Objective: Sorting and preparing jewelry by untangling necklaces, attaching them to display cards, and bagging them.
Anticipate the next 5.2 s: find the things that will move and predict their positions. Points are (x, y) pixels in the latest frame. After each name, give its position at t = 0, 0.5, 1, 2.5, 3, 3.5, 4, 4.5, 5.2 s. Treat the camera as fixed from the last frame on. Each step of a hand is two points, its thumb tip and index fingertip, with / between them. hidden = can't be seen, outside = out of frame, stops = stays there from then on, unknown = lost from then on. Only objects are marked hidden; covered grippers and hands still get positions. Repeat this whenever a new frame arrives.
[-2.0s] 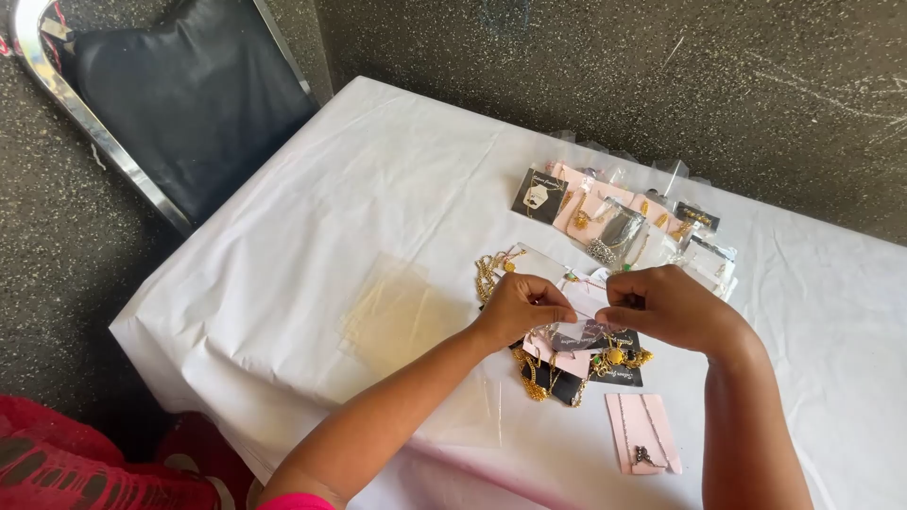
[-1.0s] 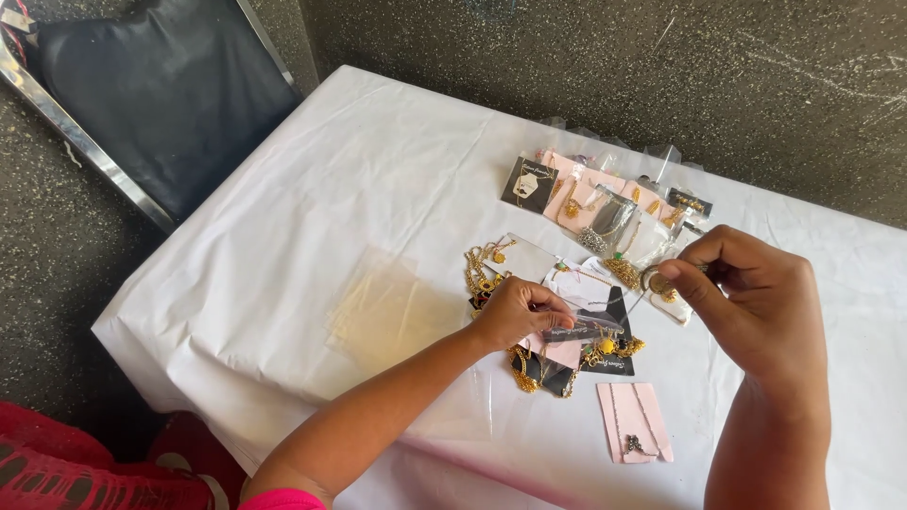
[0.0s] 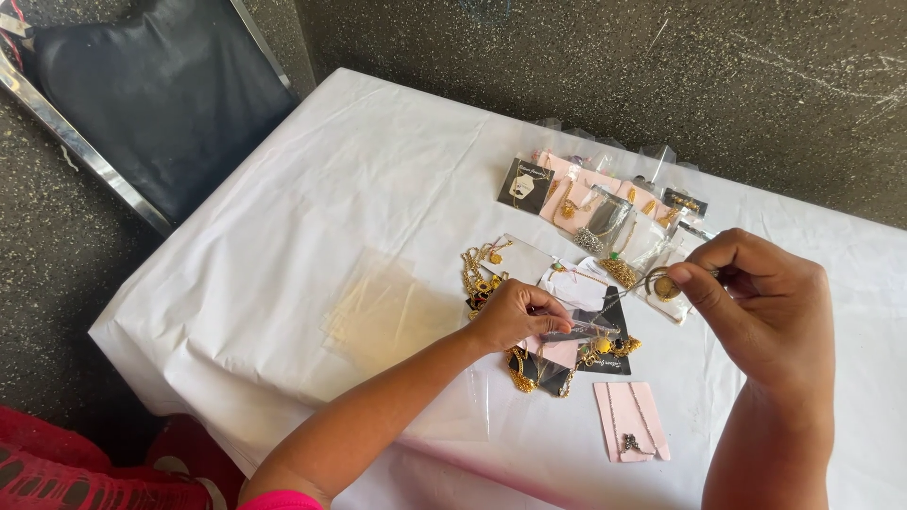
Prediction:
small clear plastic bag: (577, 330) (580, 331) (580, 333) (583, 333) (579, 333) (573, 330) (558, 343) (593, 307) (622, 292)
silver necklace with round pendant: (662, 285) (666, 285) (669, 282) (611, 316) (585, 330) (555, 343) (535, 355) (575, 312) (603, 307)
left hand: (571, 331)/(570, 320) (571, 333)/(570, 324) (572, 337)/(572, 326) (571, 336)/(572, 327) (571, 334)/(572, 323) (567, 321)/(567, 313) (561, 311)/(558, 313) (561, 309)/(593, 289) (563, 305)/(579, 262)
right hand: (672, 268)/(685, 286) (681, 266)/(695, 289) (684, 259)/(697, 284) (615, 302)/(632, 311) (602, 309)/(582, 315) (599, 300)/(591, 287) (597, 306)/(547, 269) (631, 277)/(617, 281) (662, 282)/(648, 287)

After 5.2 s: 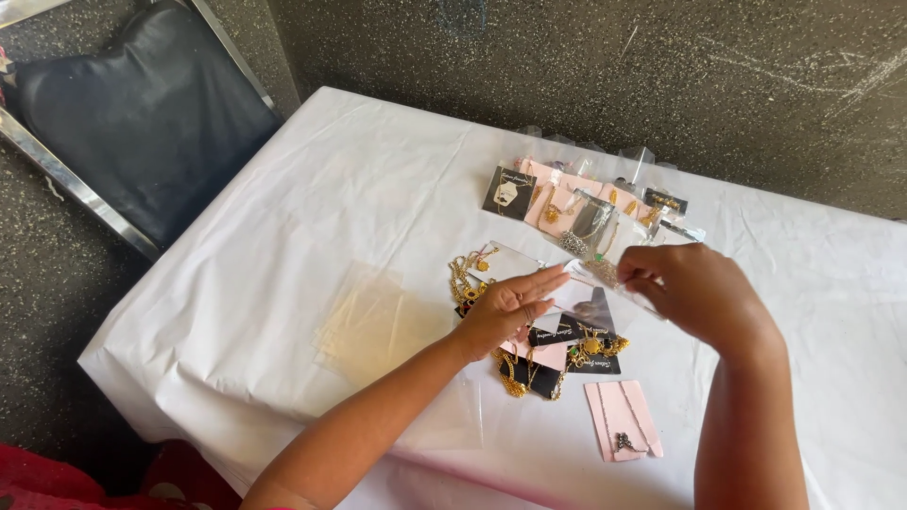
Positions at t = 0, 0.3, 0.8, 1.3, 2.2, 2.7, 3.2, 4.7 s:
small clear plastic bag: (601, 293) (661, 277) (648, 282) stops
silver necklace with round pendant: (585, 309) (646, 295) (644, 299) stops
small clear plastic bag: hidden hidden hidden hidden (505, 354) (543, 336) (536, 309) (493, 249)
left hand: (547, 309)/(561, 266) (535, 290)/(547, 263) (499, 259)/(516, 244) (481, 253)/(499, 243) (483, 249)/(500, 240) (545, 325)/(548, 314) (531, 291)/(529, 291) (492, 249)/(485, 260)
right hand: (642, 281)/(629, 287) (712, 271)/(684, 276) (551, 341)/(531, 329) (474, 402)/(457, 402) (522, 352)/(511, 345) (569, 319)/(555, 307) (561, 308)/(559, 309) (546, 318)/(543, 310)

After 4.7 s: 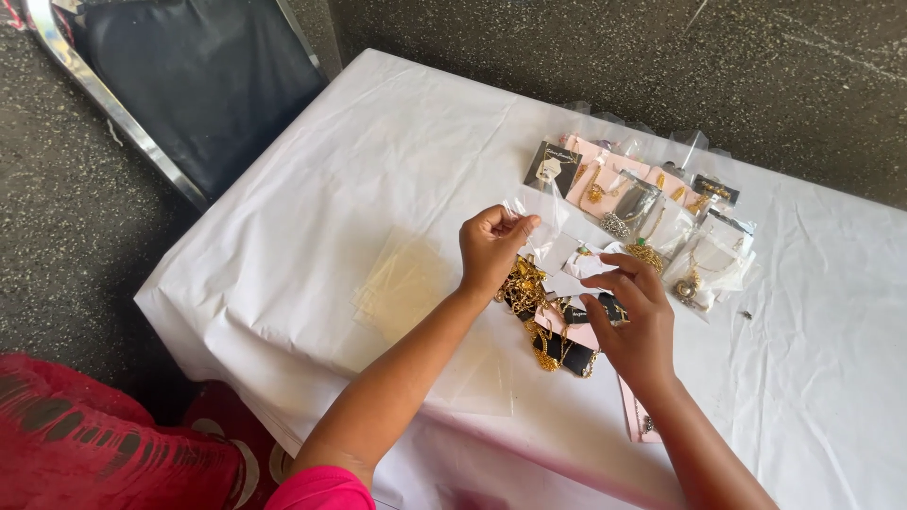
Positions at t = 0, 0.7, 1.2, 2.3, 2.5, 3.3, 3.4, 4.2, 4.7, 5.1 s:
small clear plastic bag: (537, 220) (532, 213) (533, 215) (554, 240) (554, 249) (550, 306) (541, 308) (542, 289) (579, 300) (595, 300)
gold chain necklace: (524, 283) (520, 291) (578, 260) (769, 231) (771, 231) (655, 255) (651, 268) (680, 256) (687, 246) (675, 246)
left hand: (535, 219)/(528, 231) (527, 213)/(519, 225) (530, 213)/(511, 235) (538, 239)/(541, 233) (540, 248)/(550, 244) (578, 305)/(581, 311) (567, 292)/(575, 299) (555, 264)/(573, 275) (583, 294)/(575, 287) (584, 296)/(590, 283)
right hand: (586, 292)/(586, 283) (521, 304)/(517, 291) (605, 243)/(592, 246) (806, 208)/(829, 208) (801, 207)/(829, 205) (678, 249)/(671, 242) (671, 254)/(661, 254) (696, 239)/(691, 239) (702, 228)/(711, 214) (690, 220)/(696, 218)

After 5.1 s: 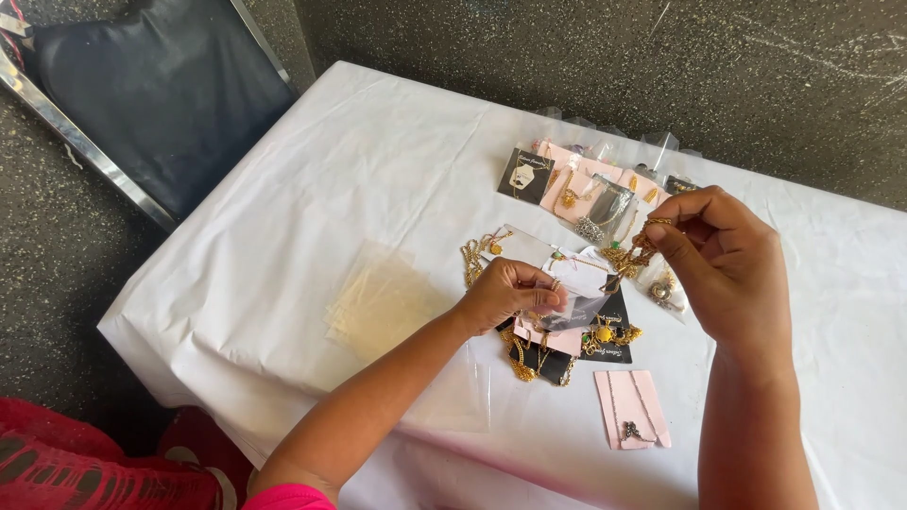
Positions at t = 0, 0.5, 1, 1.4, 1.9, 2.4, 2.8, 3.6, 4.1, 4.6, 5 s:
gold chain necklace: (636, 255) (617, 260) (603, 278) (606, 258) (613, 256) (611, 257) (606, 255) (591, 257) stops
left hand: (558, 305)/(564, 291) (559, 303)/(566, 293) (559, 304)/(566, 291) (560, 302)/(567, 296) (558, 311)/(551, 301) (559, 311)/(547, 300) (560, 311)/(546, 302) (561, 311)/(549, 303) stops
right hand: (652, 228)/(657, 225) (630, 237)/(633, 235) (615, 265)/(608, 262) (634, 238)/(633, 235) (636, 233)/(638, 231) (634, 235)/(634, 234) (628, 231)/(628, 230) (611, 234)/(612, 233) (611, 236)/(609, 233) (603, 237)/(604, 228) (604, 237)/(605, 228)

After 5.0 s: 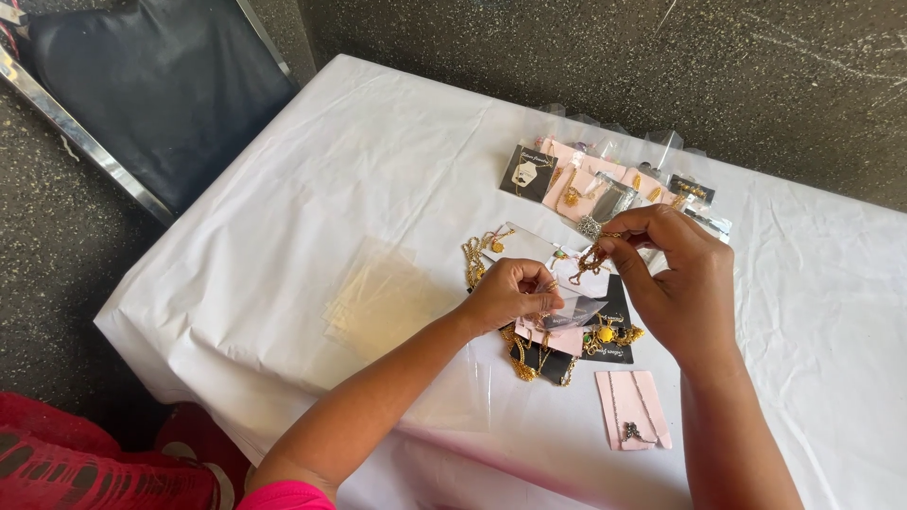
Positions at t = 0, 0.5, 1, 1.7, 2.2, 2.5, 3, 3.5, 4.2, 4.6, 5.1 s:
small clear plastic bag: (571, 309) (572, 310) (565, 311) (568, 312) (559, 300) (551, 309) (538, 307) (521, 281) (525, 298) (504, 256) (561, 295)
gold chain necklace: (590, 261) (586, 261) (555, 275) (674, 254) (571, 275) (565, 277) (549, 262) (559, 262) (599, 276) (586, 271) hidden
left hand: (564, 304)/(555, 299) (564, 302)/(555, 299) (561, 300)/(553, 300) (553, 281)/(566, 289) (543, 263)/(548, 275) (542, 264)/(548, 274) (535, 258)/(541, 265) (515, 239)/(521, 245) (534, 256)/(550, 255) (496, 226)/(517, 224) (544, 274)/(556, 284)
right hand: (608, 238)/(610, 228) (601, 240)/(601, 232) (564, 254)/(564, 249) (710, 206)/(710, 200) (587, 286)/(581, 283) (572, 304)/(560, 278) (541, 320)/(538, 291) (578, 297)/(575, 298) (698, 274)/(689, 279) (669, 266)/(662, 267) (567, 307)/(562, 287)

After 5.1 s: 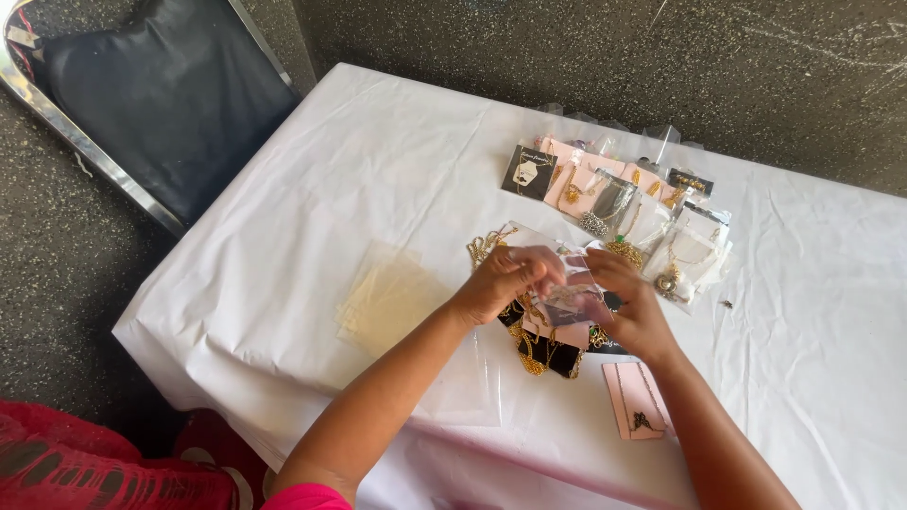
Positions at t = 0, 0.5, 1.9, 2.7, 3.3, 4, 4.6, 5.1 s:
small clear plastic bag: (565, 288) (573, 305) hidden hidden hidden hidden hidden hidden
gold chain necklace: hidden hidden (600, 298) (620, 255) (671, 260) (663, 259) (655, 257) (654, 263)
black jewelry display card with white back: hidden hidden (527, 244) (573, 256) (568, 269) (566, 262) (592, 303) (595, 301)
left hand: (548, 268)/(560, 278) (555, 278)/(564, 296) (482, 218)/(505, 258) (543, 260)/(513, 277) (546, 266)/(554, 271) (543, 264)/(549, 267) (564, 303)/(561, 311) (567, 302)/(561, 310)
right hand: (572, 300)/(566, 281) (562, 309)/(558, 279) (577, 283)/(570, 280) (644, 213)/(627, 197) (717, 239)/(705, 235) (746, 218)/(719, 205) (694, 224)/(670, 214) (685, 231)/(658, 225)

